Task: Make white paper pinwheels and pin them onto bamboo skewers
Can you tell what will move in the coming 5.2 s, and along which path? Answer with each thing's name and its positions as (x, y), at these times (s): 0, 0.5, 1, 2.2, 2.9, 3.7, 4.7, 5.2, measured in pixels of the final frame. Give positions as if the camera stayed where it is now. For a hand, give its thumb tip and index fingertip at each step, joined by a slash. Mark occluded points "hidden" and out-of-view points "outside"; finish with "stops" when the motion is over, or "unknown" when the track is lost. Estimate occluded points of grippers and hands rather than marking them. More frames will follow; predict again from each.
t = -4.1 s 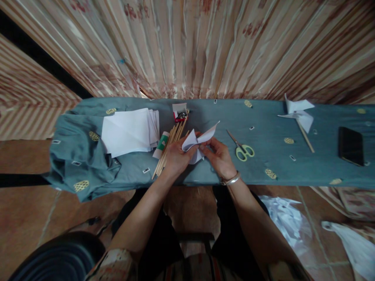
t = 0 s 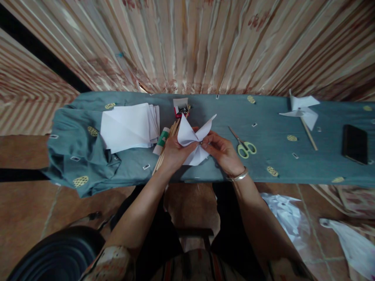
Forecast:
left hand: (198, 142)/(196, 131) (198, 142)/(195, 132) (199, 142)/(195, 131) (200, 146)/(197, 133) (198, 143)/(195, 132) (195, 142)/(192, 142) stops

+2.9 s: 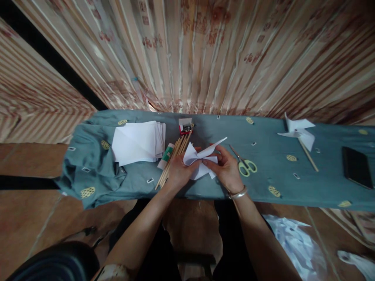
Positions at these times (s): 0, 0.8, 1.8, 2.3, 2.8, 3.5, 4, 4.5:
left hand: (201, 160)/(199, 150) (198, 159)/(196, 159) (198, 159)/(195, 160) (198, 159)/(196, 160) (199, 159)/(197, 159) (199, 160)/(195, 161) (199, 160)/(196, 159) (199, 160)/(197, 157)

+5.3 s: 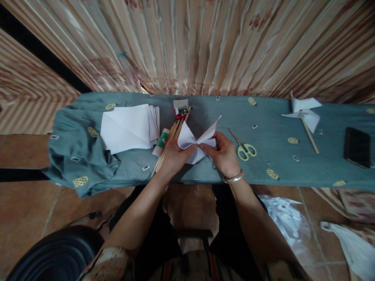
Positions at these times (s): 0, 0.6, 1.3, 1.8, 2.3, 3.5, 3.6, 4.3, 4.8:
white paper pinwheel: (196, 144) (196, 144) (200, 147) (215, 168) (220, 169) (210, 173) (207, 173) (206, 184) (202, 182)
left hand: (196, 145)/(194, 143) (197, 146)/(195, 142) (201, 147)/(198, 146) (210, 159)/(210, 160) (210, 162)/(212, 157) (207, 167)/(205, 166) (210, 173)/(207, 173) (209, 180)/(208, 182) (207, 179)/(204, 182)
right hand: (199, 146)/(204, 138) (200, 145)/(203, 139) (204, 149)/(206, 139) (223, 170)/(218, 158) (220, 167)/(216, 161) (218, 175)/(216, 168) (212, 175)/(210, 169) (208, 183)/(205, 178) (207, 180)/(204, 175)

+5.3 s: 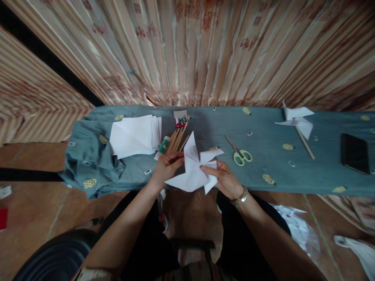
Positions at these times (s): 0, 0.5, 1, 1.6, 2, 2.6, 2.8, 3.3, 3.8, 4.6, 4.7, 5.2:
white paper pinwheel: (196, 168) (196, 166) (195, 180) (197, 182) (196, 182) (210, 175) (210, 173) (212, 172) (211, 170) (206, 157) (205, 157) (202, 158)
bamboo skewer: (179, 151) (179, 151) (179, 151) (179, 151) (187, 145) (228, 147) (233, 151) (236, 156) (235, 157) hidden hidden hidden
left hand: (188, 159)/(188, 157) (180, 147)/(180, 146) (176, 147)/(180, 142) (180, 140)/(186, 132) (185, 144)/(186, 143) (202, 158)/(200, 157) (208, 165)/(202, 164) (212, 171)/(206, 167) (210, 168)/(202, 169) (206, 165)/(200, 160) (205, 163)/(199, 160) (202, 165)/(196, 162)
right hand: (201, 168)/(200, 166) (200, 168)/(203, 169) (201, 182)/(199, 179) (201, 184)/(199, 183) (201, 184)/(199, 184) (229, 187)/(218, 179) (224, 182)/(217, 174) (225, 182)/(218, 170) (225, 183)/(220, 169) (210, 156)/(210, 153) (210, 156)/(209, 153) (205, 157)/(205, 155)

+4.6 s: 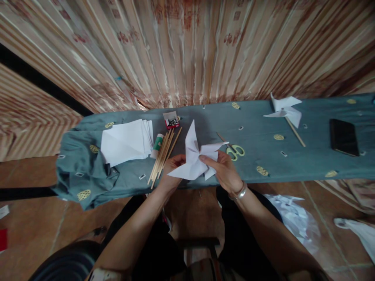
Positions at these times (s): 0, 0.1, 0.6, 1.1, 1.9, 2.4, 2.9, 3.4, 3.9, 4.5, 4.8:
white paper pinwheel: (196, 157) (196, 157) (193, 158) (192, 159) (190, 160) (190, 161) (190, 161) (191, 160) (197, 156) (194, 154) (193, 153)
bamboo skewer: hidden hidden hidden hidden (169, 190) (169, 193) (171, 195) (171, 192) (182, 191) (180, 186) (179, 187)
left hand: (197, 164)/(192, 161) (196, 163)/(191, 161) (194, 165)/(188, 163) (182, 154)/(190, 159) (192, 167)/(189, 169) (190, 166)/(188, 166) (192, 167)/(192, 166) (196, 168)/(195, 167) (196, 174)/(197, 182) (194, 174)/(193, 184) (194, 172)/(193, 183)
right hand: (199, 156)/(201, 152) (199, 156)/(200, 152) (195, 157)/(196, 155) (195, 157)/(195, 154) (190, 162)/(190, 158) (190, 163)/(191, 161) (189, 161)/(192, 163) (191, 159)/(196, 161) (197, 153)/(203, 157) (195, 152)/(199, 157) (194, 152)/(197, 156)

